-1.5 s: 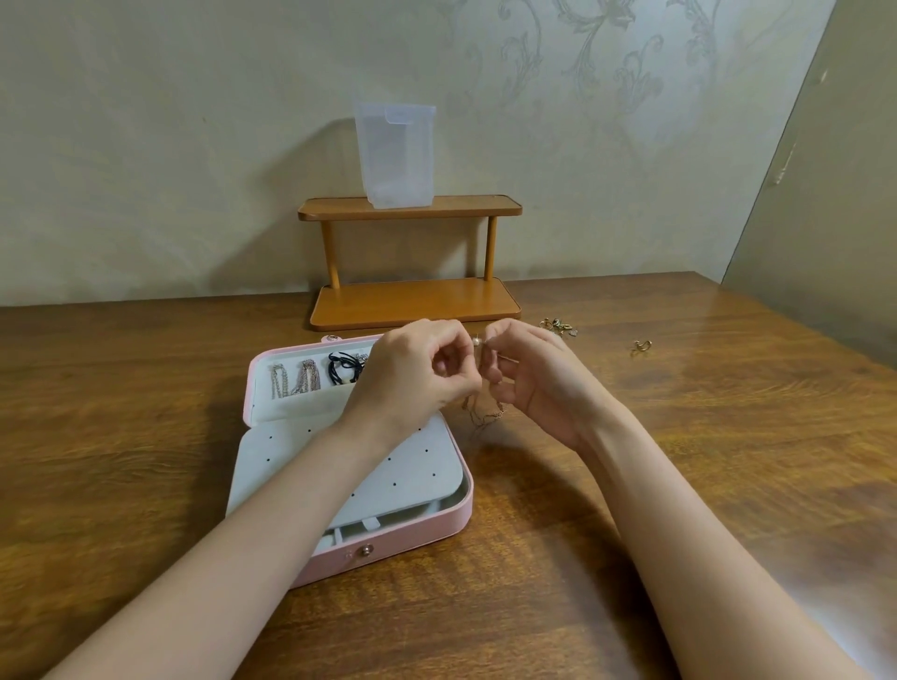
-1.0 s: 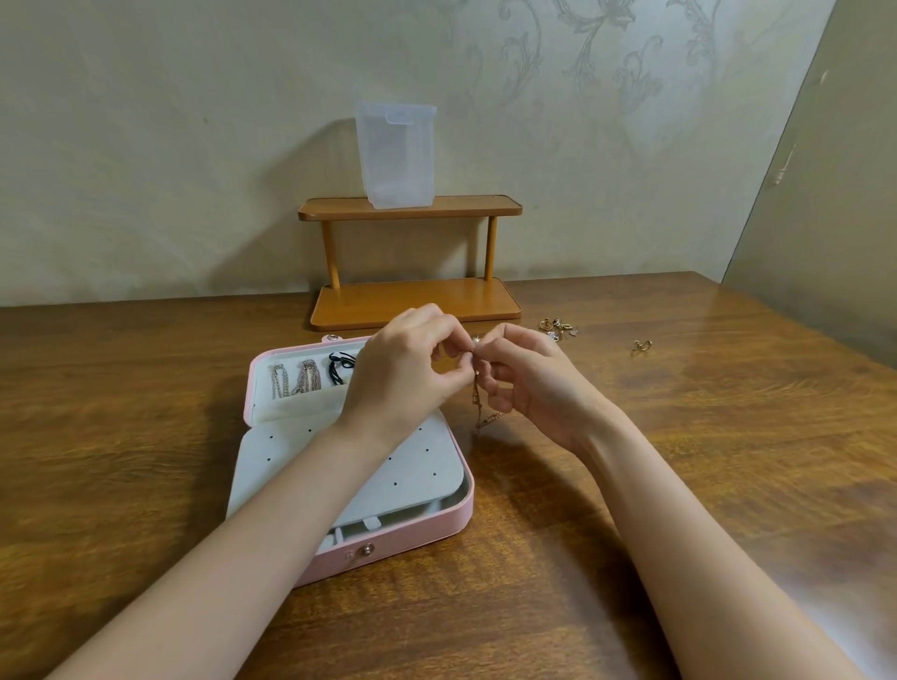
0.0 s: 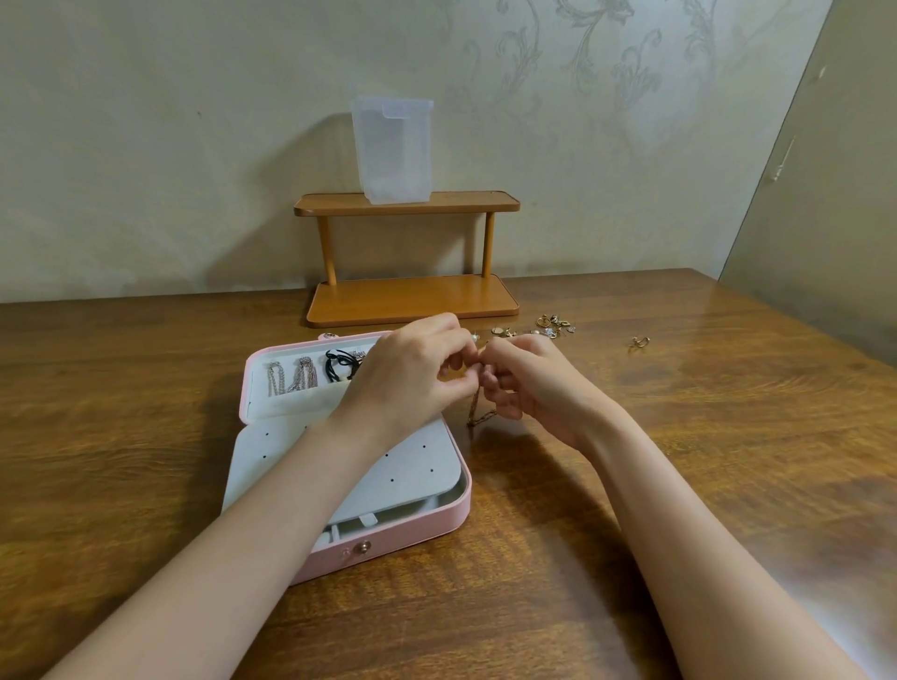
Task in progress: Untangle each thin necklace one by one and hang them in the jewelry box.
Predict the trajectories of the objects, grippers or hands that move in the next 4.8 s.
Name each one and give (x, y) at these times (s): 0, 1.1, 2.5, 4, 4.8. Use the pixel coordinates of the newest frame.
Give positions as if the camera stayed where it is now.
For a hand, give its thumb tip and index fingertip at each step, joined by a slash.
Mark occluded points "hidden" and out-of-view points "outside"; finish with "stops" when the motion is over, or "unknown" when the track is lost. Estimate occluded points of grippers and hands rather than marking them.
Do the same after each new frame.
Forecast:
thin gold chain necklace: (475, 397) (464, 383) (461, 388) (461, 386) (471, 373)
left hand: (480, 366)/(470, 365) (459, 339)/(453, 334) (459, 344)/(457, 358) (466, 346)/(467, 343) (457, 329)/(465, 334)
right hand: (476, 358)/(476, 376) (458, 332)/(460, 345) (463, 351)/(462, 358) (459, 351)/(462, 335) (466, 339)/(457, 343)

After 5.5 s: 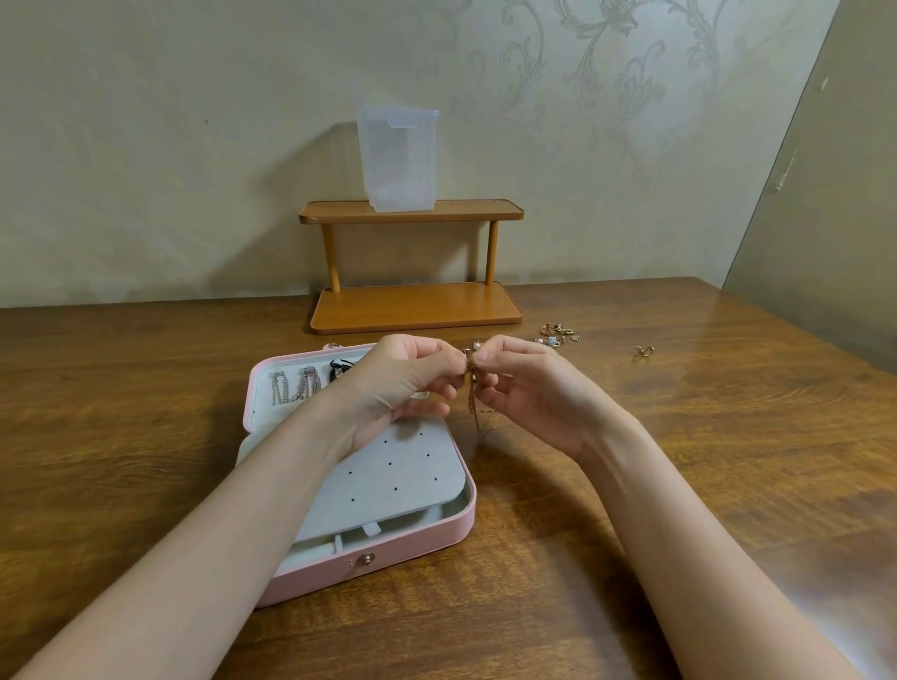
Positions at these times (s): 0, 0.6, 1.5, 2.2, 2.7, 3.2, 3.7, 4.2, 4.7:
thin gold chain necklace: (472, 390) (453, 383) (451, 365) (458, 378) (462, 379) (478, 392) (469, 398) (483, 390) (471, 387)
left hand: (472, 360)/(478, 369) (454, 346)/(446, 356) (442, 330)/(437, 328) (463, 340)/(455, 329) (455, 344)/(460, 356) (478, 372)/(472, 384) (472, 353)/(470, 356) (485, 356)/(484, 359) (469, 342)/(471, 348)
right hand: (470, 360)/(480, 366) (450, 360)/(454, 372) (460, 352)/(466, 342) (468, 352)/(467, 366) (466, 354)/(469, 373) (483, 352)/(484, 360) (468, 376)/(469, 383) (485, 342)/(482, 347) (478, 346)/(471, 351)

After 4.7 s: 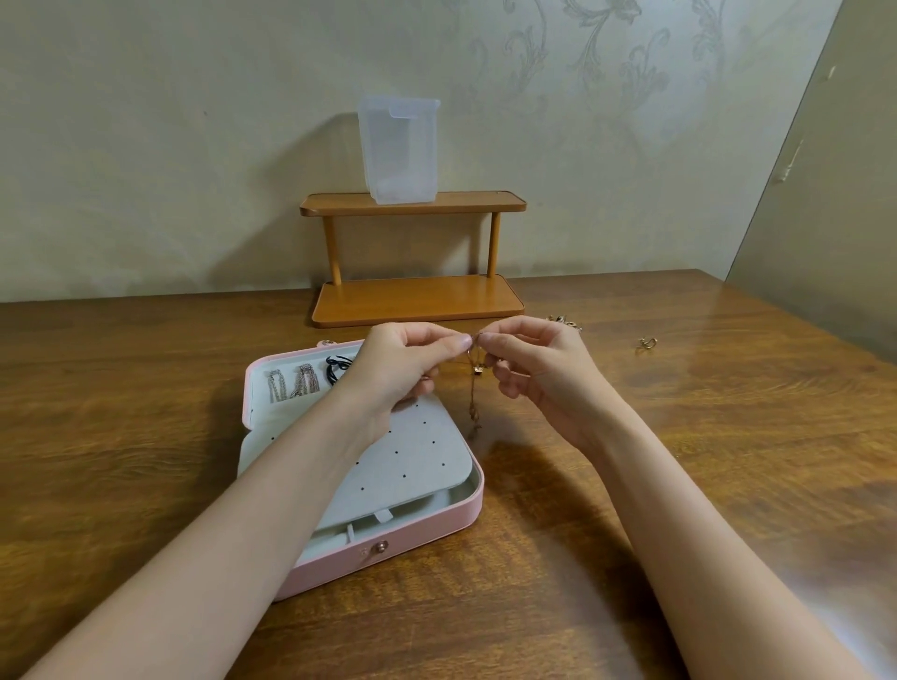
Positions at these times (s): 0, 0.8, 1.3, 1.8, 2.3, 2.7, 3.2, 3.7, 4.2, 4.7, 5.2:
thin gold chain necklace: (474, 379) (472, 364) (492, 357) (478, 343) (464, 348) (473, 335) (470, 372) (471, 385) (486, 373) stops
left hand: (471, 334)/(473, 340) (469, 324)/(473, 329) (489, 351)/(478, 359) (471, 325)/(472, 334) (458, 308)/(459, 322) (448, 320)/(447, 323) (468, 332)/(465, 328) (476, 353)/(475, 346) (474, 347)/(480, 350) (486, 366)/(490, 365) (481, 374)/(484, 366)
right hand: (480, 338)/(473, 342) (480, 328)/(478, 344) (495, 317)/(507, 348) (483, 351)/(484, 350) (473, 354)/(465, 373) (501, 314)/(492, 340) (473, 344)/(460, 346) (480, 348)/(478, 355) (486, 343)/(489, 356) (493, 341)/(493, 350) (490, 330)/(490, 332)

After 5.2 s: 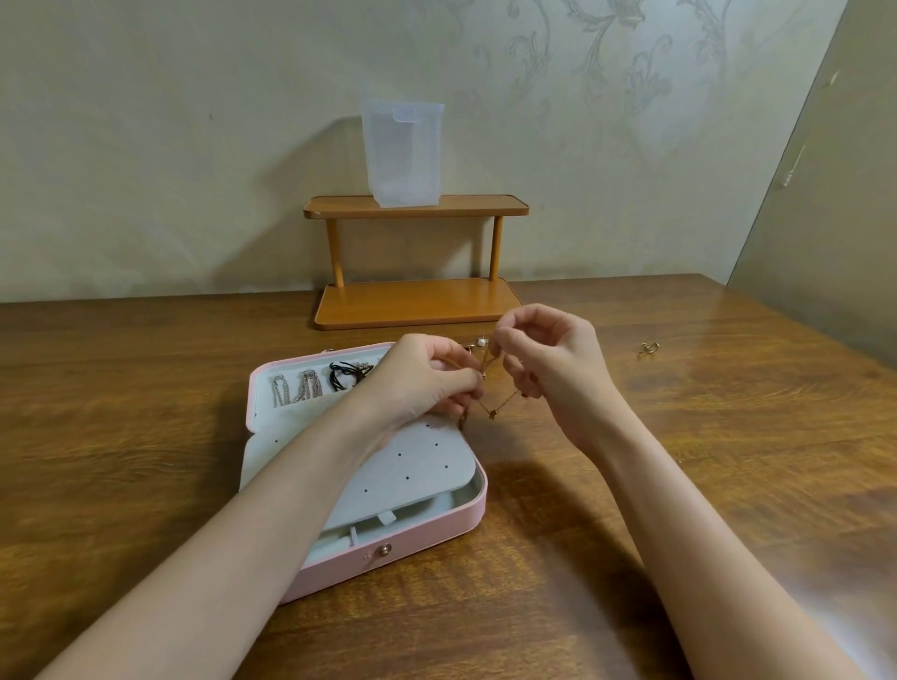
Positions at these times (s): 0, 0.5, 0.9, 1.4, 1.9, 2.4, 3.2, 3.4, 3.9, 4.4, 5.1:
thin gold chain necklace: (489, 381) (497, 364) (511, 369) (482, 368) (493, 358) (473, 362) (507, 396) (507, 371) (507, 365) (509, 367) (485, 351)
left hand: (484, 378)/(488, 370) (490, 367)/(490, 393) (486, 350)/(495, 349) (480, 336)/(477, 340) (455, 330)/(460, 336) (486, 350)/(475, 323) (496, 365)/(512, 368) (501, 364)/(506, 354) (497, 356)/(505, 346) (498, 364)/(496, 370) (461, 334)/(463, 330)
right hand: (494, 334)/(494, 336) (509, 317)/(512, 325) (527, 302)/(526, 315) (507, 314)/(506, 319) (502, 322)/(500, 329) (498, 323)/(498, 326) (515, 322)/(520, 323) (522, 310)/(524, 310) (526, 303)/(525, 290) (529, 315)/(527, 296) (500, 347)/(490, 336)

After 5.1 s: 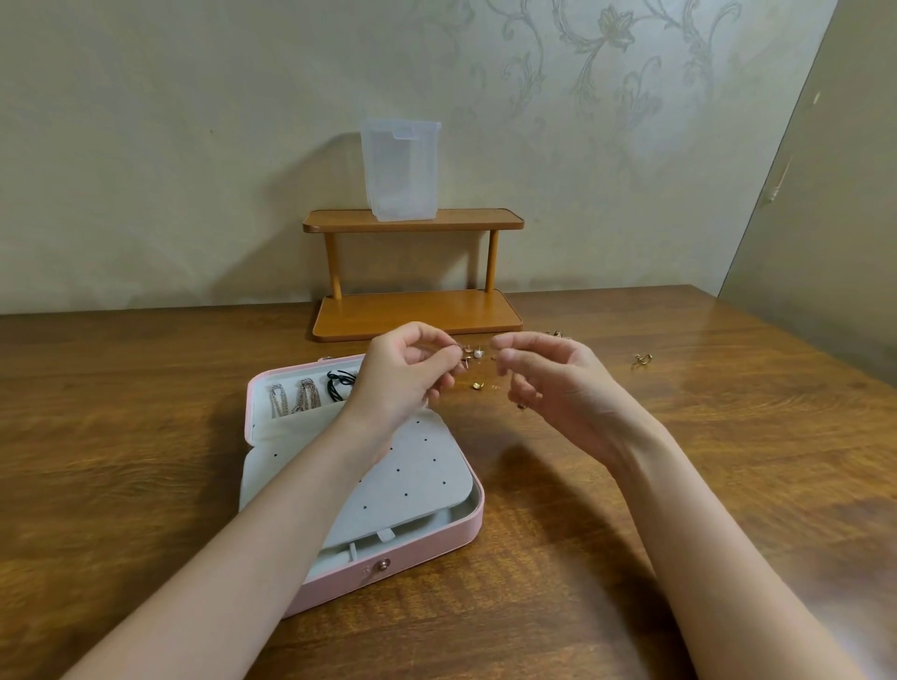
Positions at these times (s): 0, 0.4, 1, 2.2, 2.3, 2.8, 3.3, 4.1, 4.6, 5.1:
thin gold chain necklace: (482, 365) (479, 386) (491, 366) (469, 371) (468, 371) (466, 368) (471, 363) (474, 368) (473, 375) (473, 376)
left hand: (458, 348)/(460, 344) (486, 351)/(487, 345) (487, 362)/(487, 364) (469, 350)/(473, 351) (468, 349)/(467, 349) (461, 341)/(467, 344) (462, 333)/(467, 339) (461, 339)/(466, 346) (448, 335)/(455, 357) (464, 365)/(457, 362)
right hand: (496, 361)/(486, 350) (474, 379)/(462, 376) (498, 345)/(493, 354) (477, 359)/(465, 359) (479, 363)/(467, 358) (465, 376)/(460, 375) (476, 371)/(474, 371) (486, 359)/(480, 361) (494, 347)/(490, 353) (487, 349)/(494, 357)

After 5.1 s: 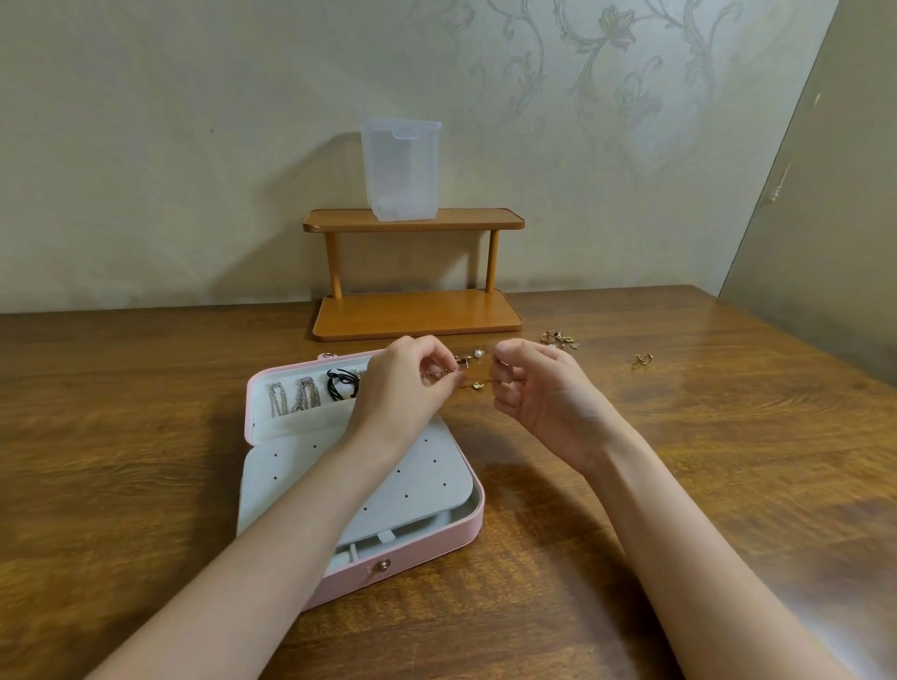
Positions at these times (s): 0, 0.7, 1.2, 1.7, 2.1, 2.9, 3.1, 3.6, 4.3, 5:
thin gold chain necklace: (474, 376) (464, 372) (481, 372) (477, 368) (480, 364) (469, 368) (464, 360) (459, 344) (471, 354) (462, 365)
left hand: (465, 364)/(458, 362) (441, 332)/(435, 334) (442, 341)/(457, 348) (435, 326)/(468, 357) (439, 328)/(476, 368) (431, 318)/(476, 356) (433, 314)/(488, 363) (426, 328)/(432, 347) (430, 324)/(424, 338) (447, 343)/(455, 283)
right hand: (488, 349)/(495, 357) (484, 365)/(486, 365) (481, 359)/(488, 362) (484, 354)/(486, 358) (484, 351)/(493, 358) (496, 339)/(492, 349) (495, 340)/(493, 349) (508, 336)/(505, 346) (542, 338)/(536, 344) (535, 339)/(537, 316)

